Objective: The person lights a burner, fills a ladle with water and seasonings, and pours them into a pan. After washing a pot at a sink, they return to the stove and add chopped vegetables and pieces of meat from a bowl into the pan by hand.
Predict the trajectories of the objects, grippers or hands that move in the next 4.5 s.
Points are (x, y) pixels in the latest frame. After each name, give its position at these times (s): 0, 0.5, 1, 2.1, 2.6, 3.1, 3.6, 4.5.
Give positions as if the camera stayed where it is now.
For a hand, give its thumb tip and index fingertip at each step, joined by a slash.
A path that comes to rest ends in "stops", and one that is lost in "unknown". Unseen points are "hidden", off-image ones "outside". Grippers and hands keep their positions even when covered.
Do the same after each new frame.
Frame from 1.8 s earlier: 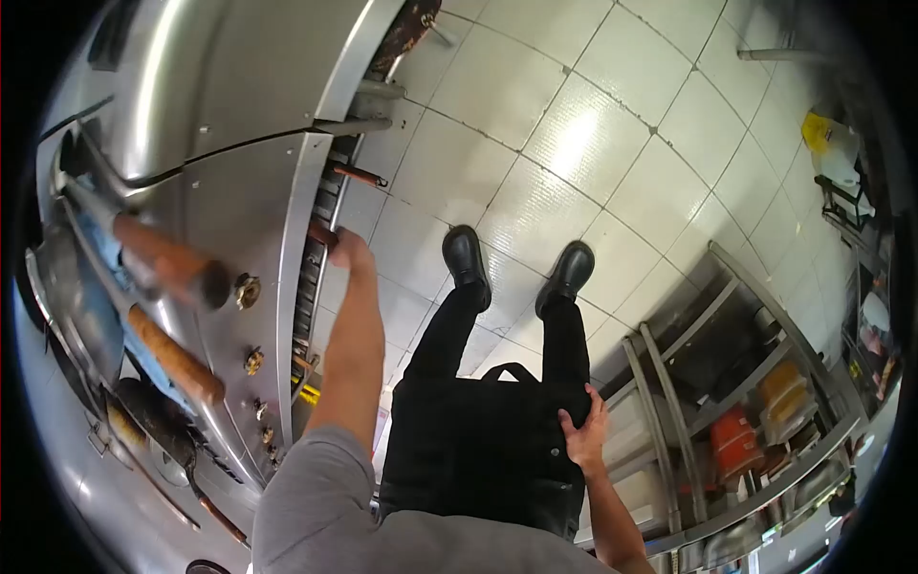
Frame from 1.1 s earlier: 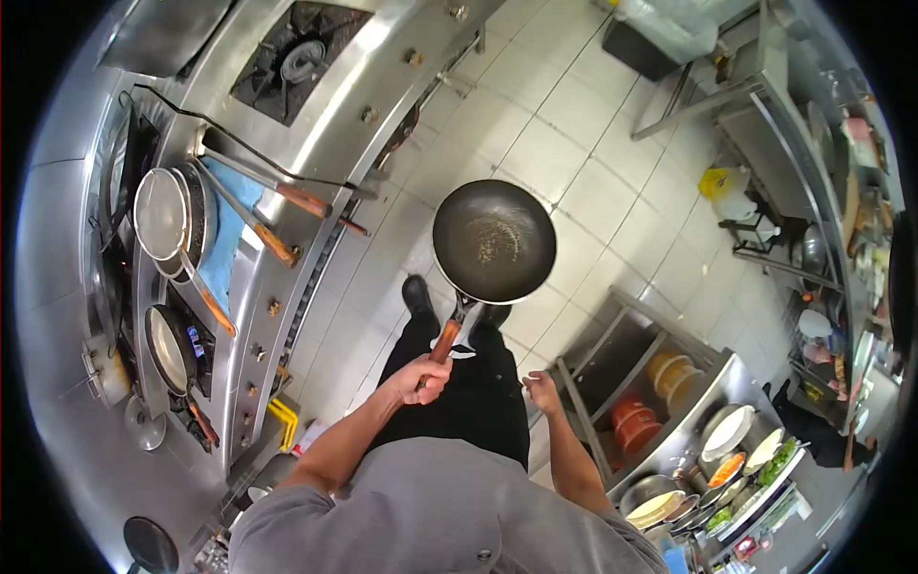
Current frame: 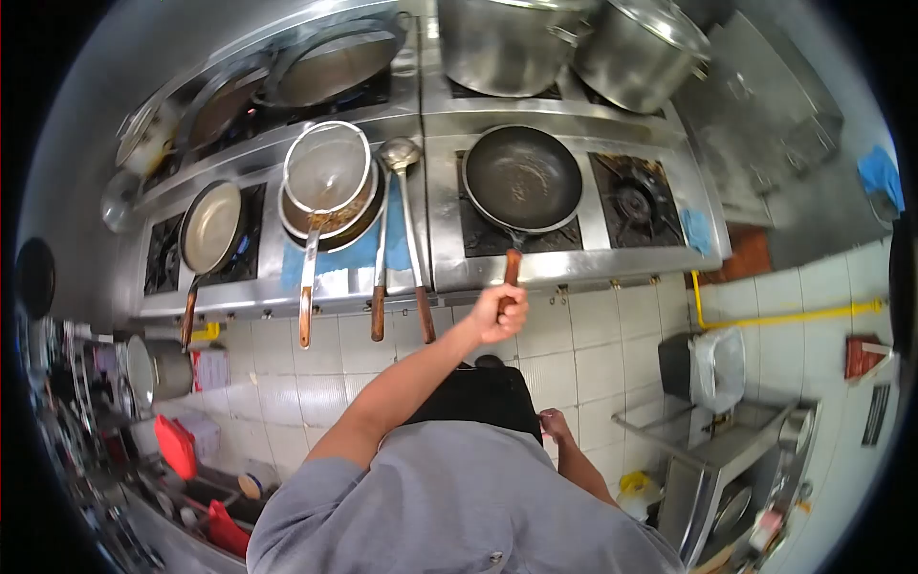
blue long-neck lighter: hidden hidden hidden hidden hidden (440, 513) (595, 307) (543, 244)
left hand: (519, 290)/(513, 300) (437, 406)/(434, 403) outside outside unknown
right hand: (537, 415)/(538, 415) (560, 340)/(562, 344) (447, 388)/(448, 389) (411, 497)/(410, 495) (441, 478)/(433, 473) (469, 518)/(456, 504) (614, 335)/(609, 329) (560, 257)/(562, 259)

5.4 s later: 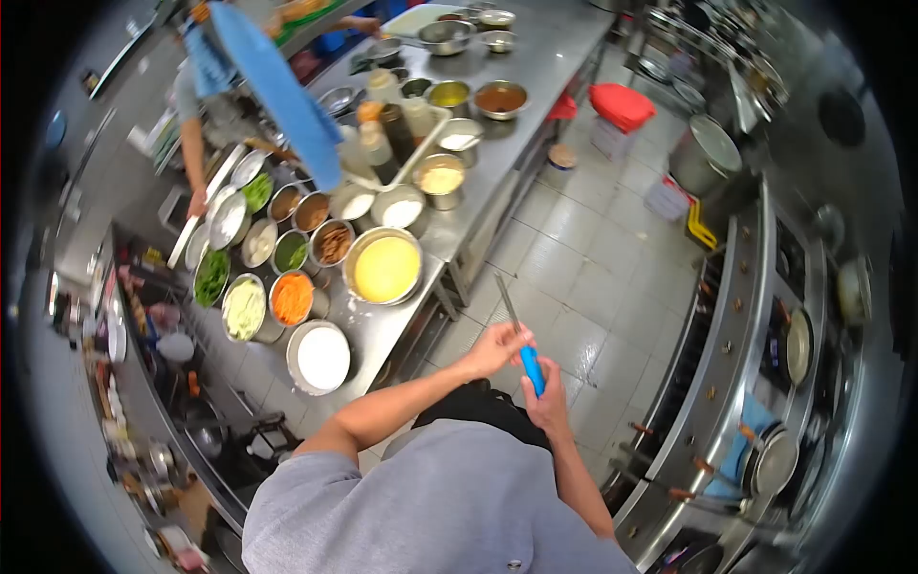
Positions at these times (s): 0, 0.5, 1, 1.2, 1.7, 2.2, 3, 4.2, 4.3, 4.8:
blue long-neck lighter: (522, 342) (283, 142) (278, 139) (276, 138) hidden hidden hidden hidden hidden hidden
steel ladle with yellow-brown wooden handle: (729, 479) (729, 479) (729, 479) (729, 479) (729, 479) (729, 479) (729, 479) (759, 510) (785, 494) (792, 368)
left hand: (528, 335)/(529, 338) (277, 133)/(274, 139) (271, 137)/(260, 128) (261, 128)/(274, 136) (272, 126)/(269, 132) (305, 153)/(300, 145) (548, 260)/(545, 260) (607, 265)/(603, 265) (612, 248)/(608, 249) (639, 257)/(635, 259)
right hand: (526, 378)/(542, 358) (547, 397)/(554, 383) (577, 471)/(579, 472) (567, 490)/(562, 492) (592, 433)/(593, 428) (565, 487)/(560, 493) (619, 525)/(616, 524) (743, 476)/(743, 484) (777, 459)/(774, 467) (788, 363)/(786, 369)

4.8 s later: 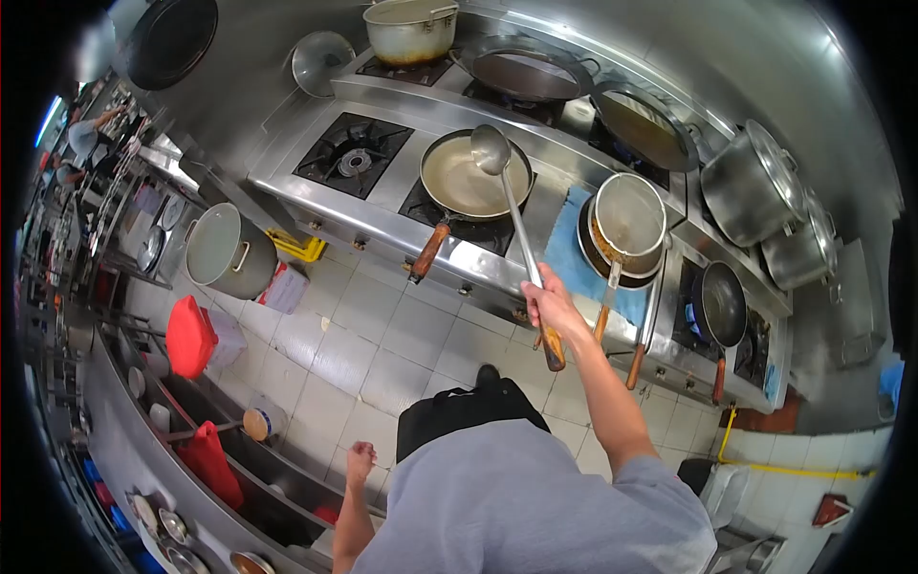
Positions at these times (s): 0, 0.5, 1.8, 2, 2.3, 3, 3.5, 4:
steel ladle with yellow-brown wooden handle: (521, 234) (499, 227) (507, 256) (533, 270) (634, 320) (743, 377) (737, 367) (665, 286)
left hand: (369, 444)/(372, 446) (392, 467)/(394, 471) (339, 435)/(340, 436) (345, 436)/(346, 438) (376, 434)/(377, 436) (448, 419)/(447, 422) (416, 426)/(416, 430) (368, 418)/(368, 422)
right hand: (523, 285)/(527, 270) (498, 246)/(497, 245) (519, 277)/(498, 272) (553, 296)/(529, 288) (654, 357)/(637, 345) (743, 395)/(739, 387) (720, 382)/(722, 380) (649, 319)/(648, 300)

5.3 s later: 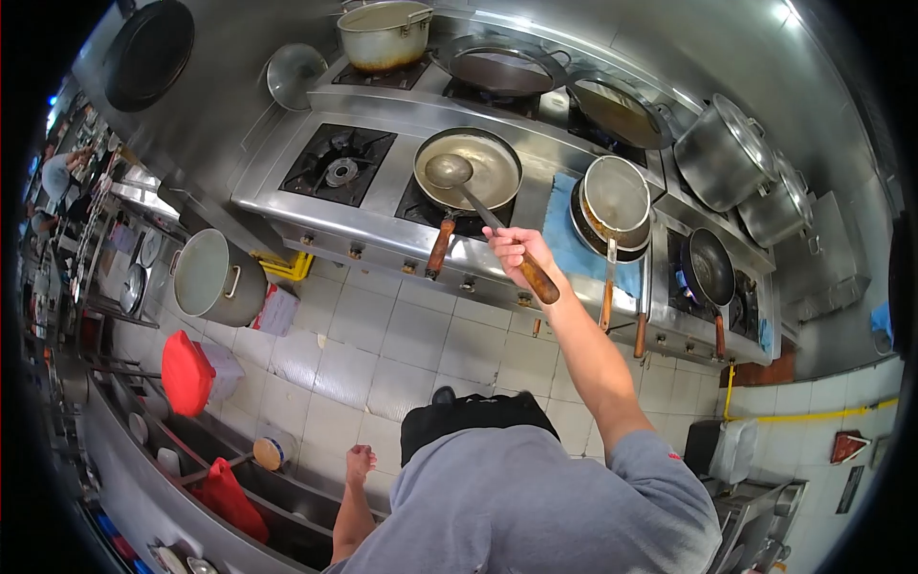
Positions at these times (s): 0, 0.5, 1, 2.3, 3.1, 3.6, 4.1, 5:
steel ladle with yellow-brown wooden handle: (492, 220) (547, 237) (699, 297) (728, 284) (475, 233) (477, 223) (500, 236) (740, 321)
left hand: (368, 446)/(370, 448) (385, 444)/(387, 446) (444, 422)/(444, 425) (420, 429)/(420, 433) (372, 473)/(374, 474) (368, 450)/(371, 451) (370, 453)/(372, 455) (456, 418)/(455, 422)
right hand: (501, 228)/(492, 230) (557, 252)/(545, 249) (711, 323)/(698, 315) (704, 309)/(710, 300) (474, 266)/(478, 258) (487, 228)/(478, 231) (511, 245)/(499, 246) (747, 346)/(739, 337)

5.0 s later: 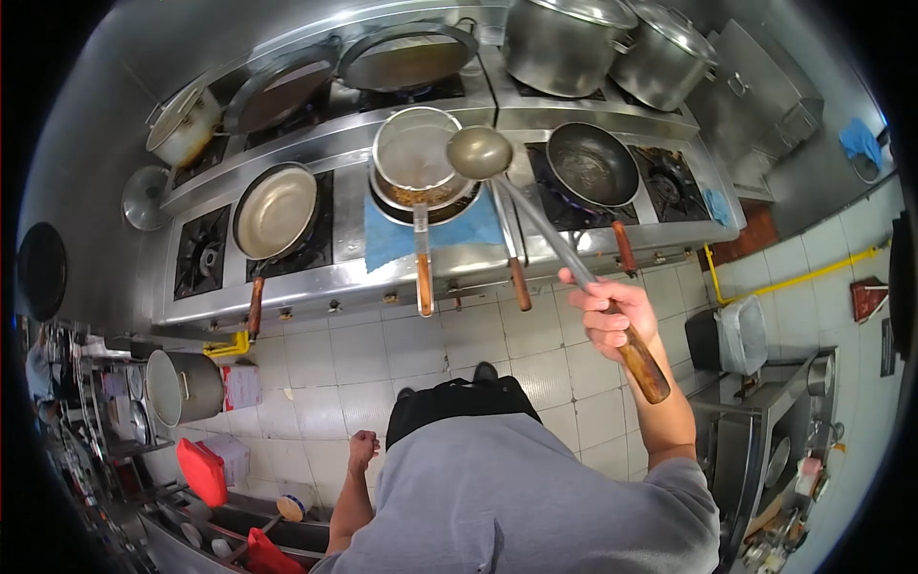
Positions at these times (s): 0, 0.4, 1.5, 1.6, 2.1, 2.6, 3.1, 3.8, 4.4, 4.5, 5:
steel ladle with yellow-brown wooden handle: (559, 250) (633, 228) (284, 272) (268, 280) (259, 288) (248, 288) (265, 291) (540, 282) (658, 240) (662, 232) (658, 215)
left hand: (372, 432)/(375, 436) (386, 414)/(387, 417) (316, 461)/(320, 463) (314, 469)/(318, 470) (336, 493)/(340, 494) (316, 469)/(320, 469) (321, 469)/(325, 471) (387, 449)/(389, 452) (426, 413)/(427, 414) (443, 392)/(444, 395) (480, 339)/(481, 345)
right hand: (594, 281)/(566, 274) (640, 251)/(627, 244) (292, 309)/(295, 296) (278, 314)/(280, 304) (267, 315)/(271, 308) (257, 291)/(251, 297) (274, 296)/(265, 300) (560, 298)/(542, 299) (653, 259)/(647, 255) (655, 257)/(652, 251) (653, 262)/(656, 258)

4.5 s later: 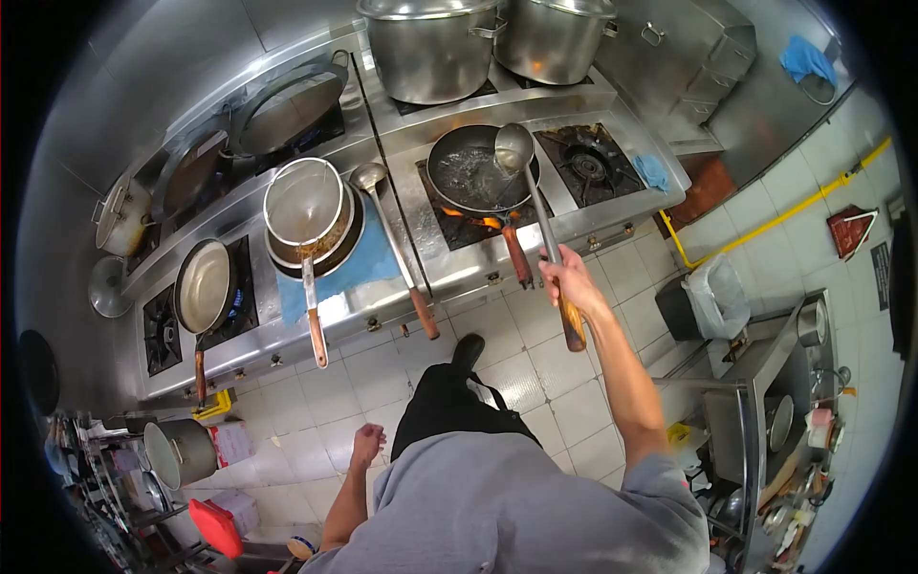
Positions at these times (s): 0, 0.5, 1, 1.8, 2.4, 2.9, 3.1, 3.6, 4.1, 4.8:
steel ladle with yellow-brown wooden handle: (546, 231) (556, 206) (547, 229) (329, 527) (344, 565) (322, 546) (333, 516) (334, 512) (320, 537) (479, 479)
small steel bowl of chopped yellow-green vegetables: hidden hidden hidden outside outside outside outside outside outside (210, 532)
left hand: (380, 427)/(383, 429) (402, 372)/(406, 377) (433, 479)/(437, 479) outside/(486, 572) outside outside outside outside outside (227, 540)/(231, 542)
right hand: (541, 263)/(541, 255) (559, 261)/(561, 256) (536, 264)/(542, 265) (365, 527)/(366, 525) (345, 564)/(350, 563) (333, 544)/(336, 543) (336, 516)/(339, 515) (329, 509)/(332, 513) (325, 536)/(330, 539) (487, 486)/(492, 492)

